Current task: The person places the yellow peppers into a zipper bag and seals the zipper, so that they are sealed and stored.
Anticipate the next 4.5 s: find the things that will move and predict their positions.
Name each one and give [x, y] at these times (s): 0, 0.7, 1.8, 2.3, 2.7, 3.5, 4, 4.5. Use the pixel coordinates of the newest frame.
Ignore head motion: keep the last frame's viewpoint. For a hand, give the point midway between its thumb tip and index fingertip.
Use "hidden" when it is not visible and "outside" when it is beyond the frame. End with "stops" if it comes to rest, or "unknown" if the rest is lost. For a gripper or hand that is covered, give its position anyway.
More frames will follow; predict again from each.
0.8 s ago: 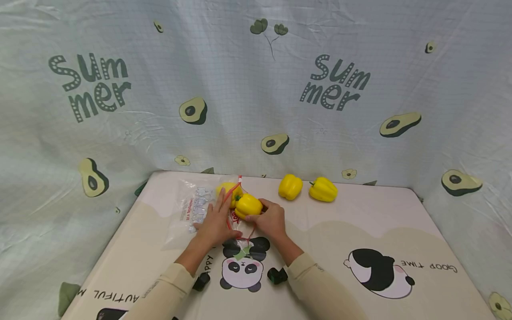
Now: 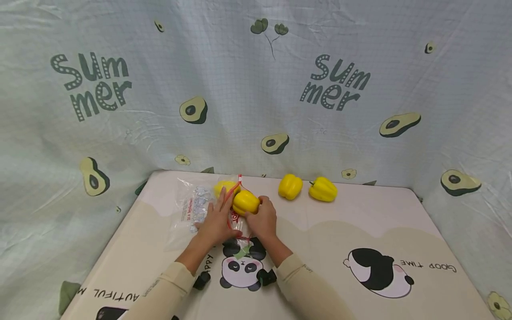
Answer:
yellow bell pepper: [226, 190] [223, 188] [219, 187] [212, 187] [211, 187] [206, 188] [199, 188] [196, 187]
yellow bell pepper: [246, 204] [242, 200] [241, 198] [236, 196] [235, 196] [230, 192] [221, 190] [220, 189]
right hand: [248, 205] [245, 204] [244, 198] [240, 200] [238, 200] [238, 203] [232, 206] [232, 207]

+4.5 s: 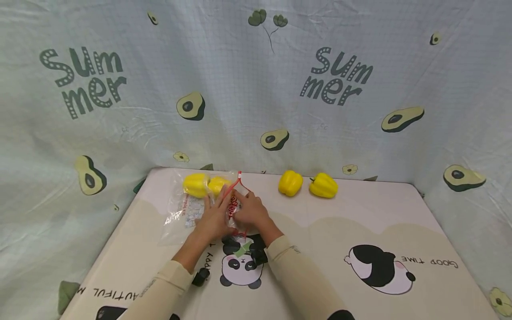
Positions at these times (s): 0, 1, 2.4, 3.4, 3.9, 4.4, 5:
yellow bell pepper: [290, 183] [290, 183] [290, 182] [282, 190] [276, 194] [270, 196] [264, 201]
right hand: [231, 205] [263, 183] [288, 183] [282, 187] [276, 191] [271, 194] [265, 198]

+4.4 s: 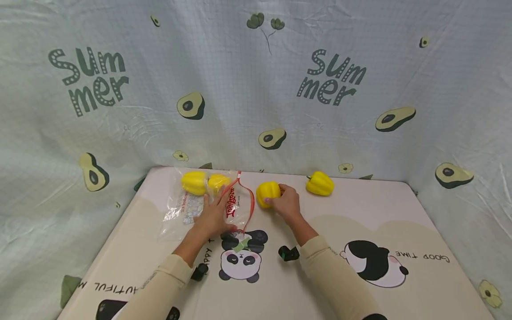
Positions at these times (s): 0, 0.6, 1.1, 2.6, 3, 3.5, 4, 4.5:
yellow bell pepper: [268, 194] [262, 198] [257, 200] [238, 203] [234, 203] [229, 204] [226, 203] [225, 204]
right hand: [269, 192] [263, 195] [257, 197] [238, 198] [235, 203] [233, 204] [230, 202] [228, 201]

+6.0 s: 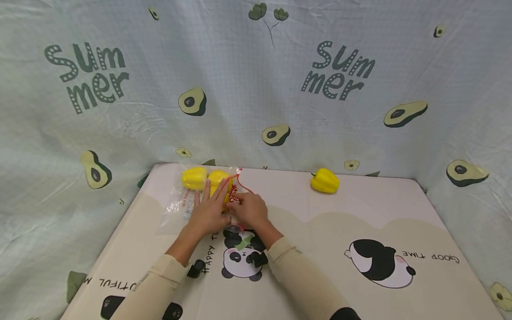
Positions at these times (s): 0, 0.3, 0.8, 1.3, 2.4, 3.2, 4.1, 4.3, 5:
yellow bell pepper: [325, 180] [325, 180] [325, 180] [325, 180] [322, 180] [312, 186] [287, 198] [281, 201] [253, 205]
right hand: [227, 198] [242, 193] [269, 183] [294, 177] [325, 182] [315, 187] [291, 198] [285, 200] [256, 204]

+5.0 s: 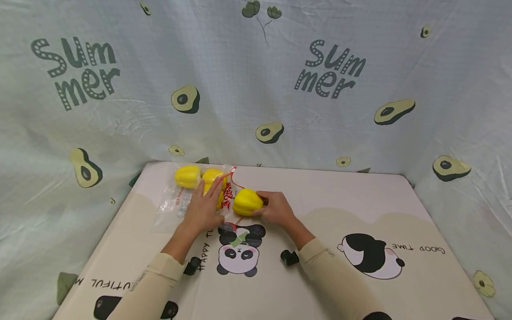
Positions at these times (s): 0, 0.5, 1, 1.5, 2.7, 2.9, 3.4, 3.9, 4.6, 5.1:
yellow bell pepper: [218, 198] [210, 196] [203, 194] [196, 192] [186, 197] [185, 197] [183, 196] [178, 195] stops
yellow bell pepper: [247, 203] [236, 203] [232, 200] [230, 198] [219, 198] [218, 198] [216, 195] [208, 192] [199, 194] [198, 194]
left hand: [219, 198] [218, 199] [219, 200] [220, 200] [220, 200] [219, 200] [220, 200] [219, 201] [231, 199] [230, 177]
right hand: [250, 202] [238, 200] [234, 197] [232, 196] [224, 198] [224, 199] [224, 198] [222, 198] [238, 171] [232, 175]

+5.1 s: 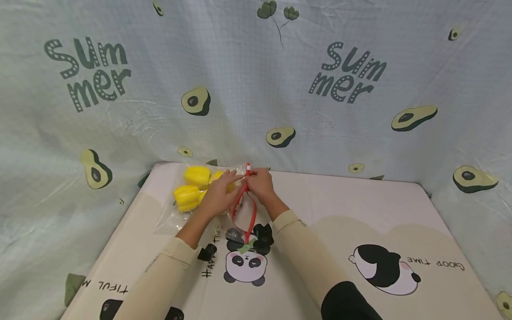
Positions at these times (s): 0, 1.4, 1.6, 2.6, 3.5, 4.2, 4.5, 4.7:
yellow bell pepper: [218, 178] hidden hidden [228, 187] stops
yellow bell pepper: [206, 197] [219, 205] stops
left hand: [239, 181] [239, 168] [238, 167] [237, 165] [235, 163] stops

